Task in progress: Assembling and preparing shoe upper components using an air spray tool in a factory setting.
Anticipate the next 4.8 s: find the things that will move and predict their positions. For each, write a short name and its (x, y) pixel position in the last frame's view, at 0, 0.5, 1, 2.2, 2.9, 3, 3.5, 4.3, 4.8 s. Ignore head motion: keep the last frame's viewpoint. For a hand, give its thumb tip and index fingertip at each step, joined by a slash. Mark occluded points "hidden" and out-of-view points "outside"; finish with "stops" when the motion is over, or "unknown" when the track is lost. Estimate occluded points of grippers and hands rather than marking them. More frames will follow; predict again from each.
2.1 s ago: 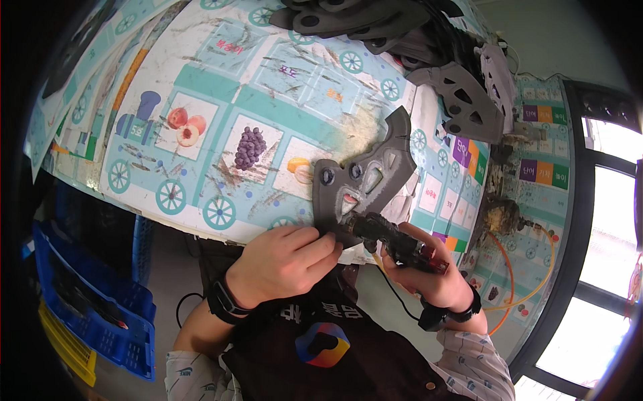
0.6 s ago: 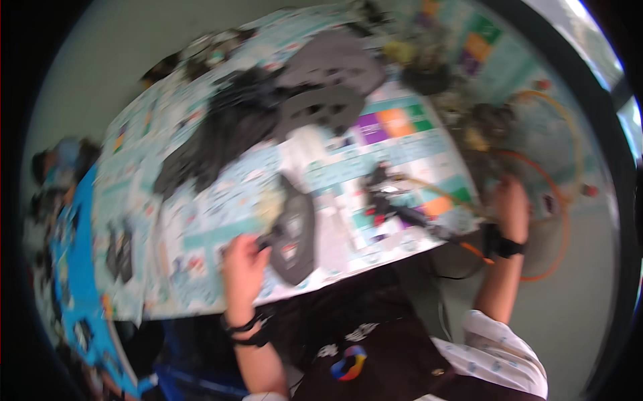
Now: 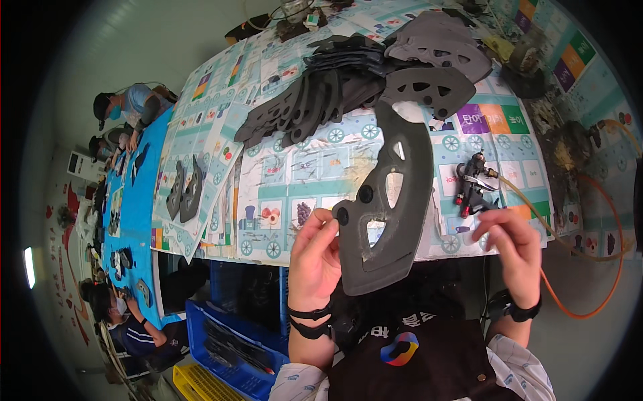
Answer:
gray shoe upper piece with cutouts: (392, 206) (391, 207) (381, 212) (160, 271) (129, 263) stops
gray shoe upper piece with cutouts: (263, 118) (263, 118) (263, 118) (263, 118) (263, 118) (263, 118) (261, 123) (345, 164) (366, 207)
left hand: (331, 221)/(333, 216) (331, 243)/(328, 238) (313, 239)/(319, 235) (186, 290)/(184, 287) (225, 185)/(224, 174) (253, 175)/(250, 162) (297, 102)/(273, 96) (313, 211)/(322, 194) (359, 257)/(367, 248)
right hand: (493, 227)/(481, 218) (442, 219)/(427, 223) (430, 216)/(415, 221) (416, 201)/(410, 196) (474, 212)/(470, 201) (463, 212)/(461, 201) (515, 226)/(515, 219) (478, 222)/(484, 192) (472, 206)/(473, 186)

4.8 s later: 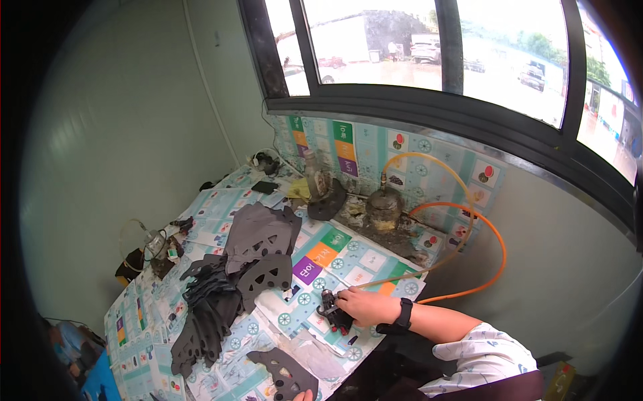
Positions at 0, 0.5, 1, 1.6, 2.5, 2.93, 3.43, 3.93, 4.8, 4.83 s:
left hand: outside/(310, 394) outside outside outside unknown

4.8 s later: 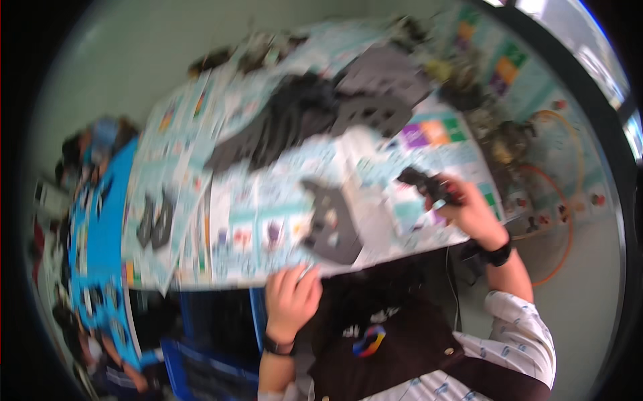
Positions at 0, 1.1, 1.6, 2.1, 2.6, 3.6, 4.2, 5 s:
black air spray gun with hoses: (430, 187) (404, 194) (400, 208) (395, 215) (362, 241) (363, 244) (366, 228) (372, 203)
left hand: (315, 281)/(315, 269) (369, 237)/(372, 228) (325, 245)/(326, 239) (322, 282)/(327, 270) (330, 285)/(333, 273) stops
right hand: (440, 211)/(427, 193) (398, 213)/(410, 201) (406, 216)/(410, 207) (406, 234)/(388, 217) (375, 256)/(360, 251) (370, 258)/(362, 250) (373, 246)/(366, 235) (375, 224)/(370, 212)

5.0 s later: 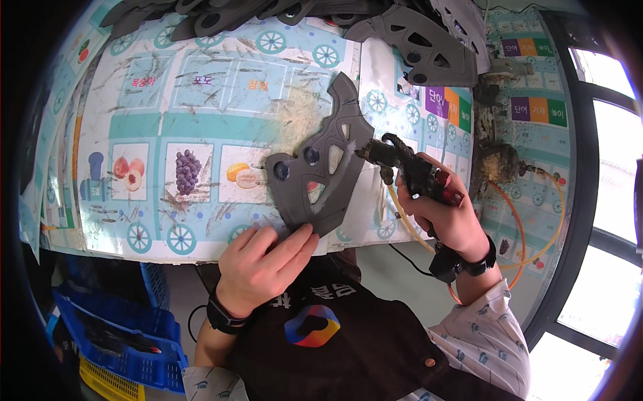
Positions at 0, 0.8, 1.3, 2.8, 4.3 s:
gray shoe upper piece with cutouts: (327, 162) (329, 164) (331, 162) (338, 160) (298, 145)
black air spray gun with hoses: (414, 169) (408, 150) (410, 171) (382, 199) (479, 245)
left hand: (293, 252)/(308, 237) (297, 249)/(309, 240) (295, 251)/(311, 238) (300, 249)/(309, 241) (300, 236)/(297, 226)
right hand: (407, 202)/(400, 177) (397, 183)/(392, 163) (402, 206)/(397, 173) (382, 229)/(379, 209) (485, 275)/(460, 275)

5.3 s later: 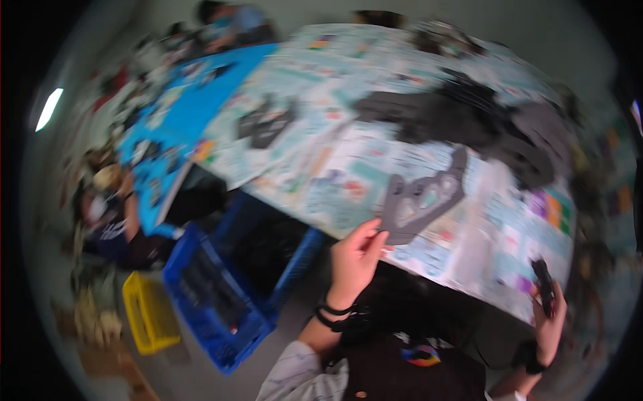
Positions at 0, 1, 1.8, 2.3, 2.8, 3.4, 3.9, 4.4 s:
gray shoe upper piece with cutouts: (424, 200) (284, 71) (314, 84) stops
black air spray gun with hoses: (544, 284) (526, 252) (521, 254) stops
left hand: (382, 236)/(379, 223) (251, 102)/(252, 99) (401, 269)/(405, 262) (391, 295)/(391, 292) (361, 335)/(361, 331) (397, 315)/(402, 306) (408, 262)/(423, 250) (450, 266)/(449, 261)
right hand: (536, 304)/(544, 280) (521, 271)/(530, 245) (454, 294)/(455, 292) (448, 299)/(446, 299) (419, 360)/(415, 359) (438, 330)/(437, 328) (620, 222)/(610, 223) (574, 177)/(571, 181)

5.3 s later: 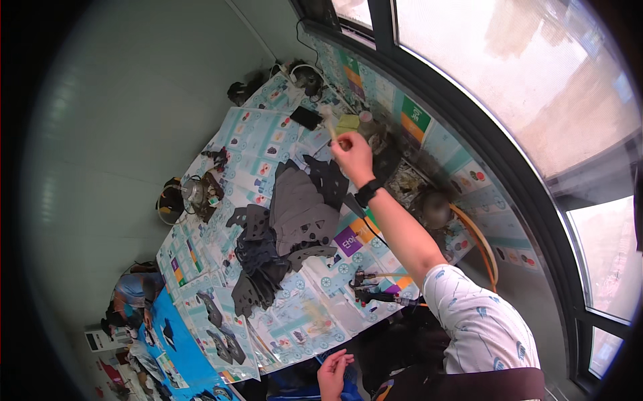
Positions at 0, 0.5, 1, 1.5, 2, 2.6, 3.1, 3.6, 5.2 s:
clear plastic bottle: (368, 130) (378, 135) (355, 203) (346, 293) (347, 299) (355, 296) (346, 298) (345, 297) (363, 272)
pale yellow toothbrush: (332, 128) (369, 102) (343, 181) (327, 288) (336, 298) (347, 293) (374, 232) (367, 265) (389, 274)
left hand: (344, 358)/(346, 351) (340, 349)/(343, 342) (348, 299)/(322, 282) (358, 299)/(334, 288) (362, 309)/(341, 292) (365, 307)/(347, 290) (356, 313)/(335, 297) (347, 312)/(327, 298) (353, 290)/(350, 264)
right hand: (341, 140)/(348, 137) (367, 116)/(384, 108) (357, 203)/(374, 192) (337, 303)/(351, 284) (349, 312)/(351, 282) (363, 302)/(359, 281) (379, 226)/(380, 232) (385, 260)/(389, 264) (397, 267)/(396, 266)

